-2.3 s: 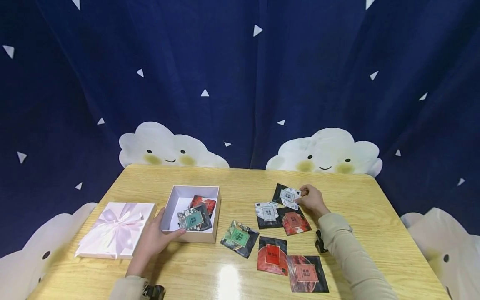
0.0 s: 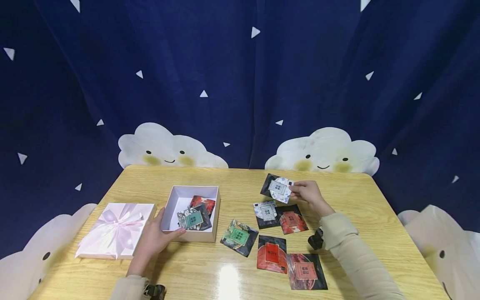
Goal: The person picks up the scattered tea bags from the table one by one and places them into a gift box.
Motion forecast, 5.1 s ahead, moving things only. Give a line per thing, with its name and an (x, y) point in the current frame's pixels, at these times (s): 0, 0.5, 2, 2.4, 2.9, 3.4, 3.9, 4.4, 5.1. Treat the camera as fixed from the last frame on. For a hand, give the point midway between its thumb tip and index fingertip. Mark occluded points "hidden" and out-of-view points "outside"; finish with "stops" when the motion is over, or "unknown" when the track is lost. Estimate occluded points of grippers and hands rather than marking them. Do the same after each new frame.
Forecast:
white and black tea bag: (277, 188) (264, 185) (211, 191) (199, 201) (196, 212) (195, 216) stops
right hand: (293, 186) (280, 183) (227, 186) (214, 195) (208, 202) (220, 201) (237, 206) (258, 213) (285, 232)

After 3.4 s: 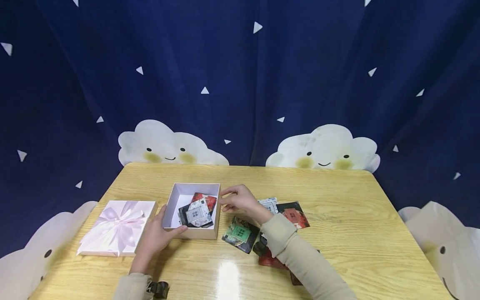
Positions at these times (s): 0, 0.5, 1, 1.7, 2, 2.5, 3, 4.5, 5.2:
pink and black tea bag: (297, 278) (297, 278) (297, 278) (297, 278) (297, 278) (313, 270) (313, 270) (289, 236) (267, 220)
right hand: (222, 198) (239, 203) (260, 210) (286, 228) (295, 242) (305, 260) (310, 260) (294, 221) (273, 207)

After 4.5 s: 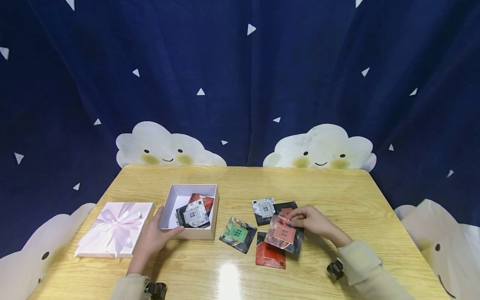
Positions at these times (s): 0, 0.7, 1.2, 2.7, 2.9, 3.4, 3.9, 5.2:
pink and black tea bag: (284, 234) (263, 219) (249, 212) (194, 211) (189, 216) stops
right hand: (291, 221) (269, 207) (256, 199) (204, 202) (206, 202) (214, 201) (230, 201) (284, 203)

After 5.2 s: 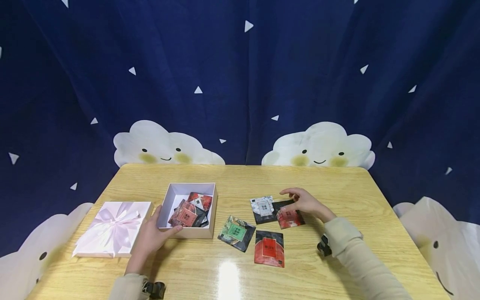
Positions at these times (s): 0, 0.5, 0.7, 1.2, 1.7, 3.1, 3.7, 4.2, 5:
dark red and black tea bag: (288, 214) (288, 213) (288, 213) (289, 211) (288, 211) (275, 193) (253, 187) (228, 186) (193, 203)
right hand: (283, 201) (290, 207) (292, 207) (296, 205) (299, 198) (286, 180) (264, 174) (240, 173) (204, 190)

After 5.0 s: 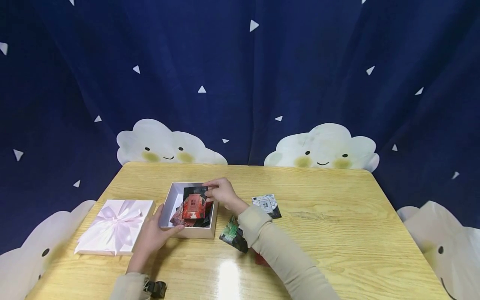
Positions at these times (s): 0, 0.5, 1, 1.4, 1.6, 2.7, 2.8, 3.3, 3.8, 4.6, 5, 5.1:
dark red and black tea bag: (195, 203) (185, 217) stops
white and black tea bag: (267, 206) (267, 206) (267, 206) (267, 206) (267, 206) (267, 206) (266, 208) (269, 203) (272, 203) (268, 193) (258, 187) (255, 186)
right hand: (206, 190) (206, 195) (225, 196) (241, 196) (248, 196) (272, 199) (272, 200) (277, 198) (284, 192) (283, 184) (274, 179) (271, 178)

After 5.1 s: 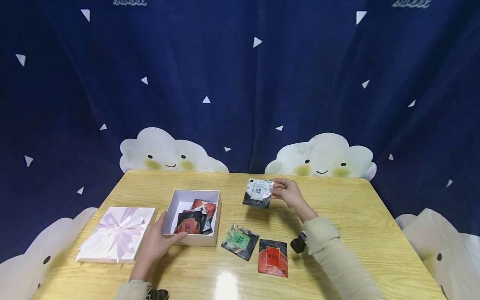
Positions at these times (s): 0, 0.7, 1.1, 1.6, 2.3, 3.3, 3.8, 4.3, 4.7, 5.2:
white and black tea bag: (258, 193) (226, 192) (207, 201) (197, 212) (193, 216) stops
right hand: (272, 185) (241, 184) (221, 192) (210, 201) (228, 203) (258, 219) (269, 237) (277, 251) (281, 254) (280, 247)

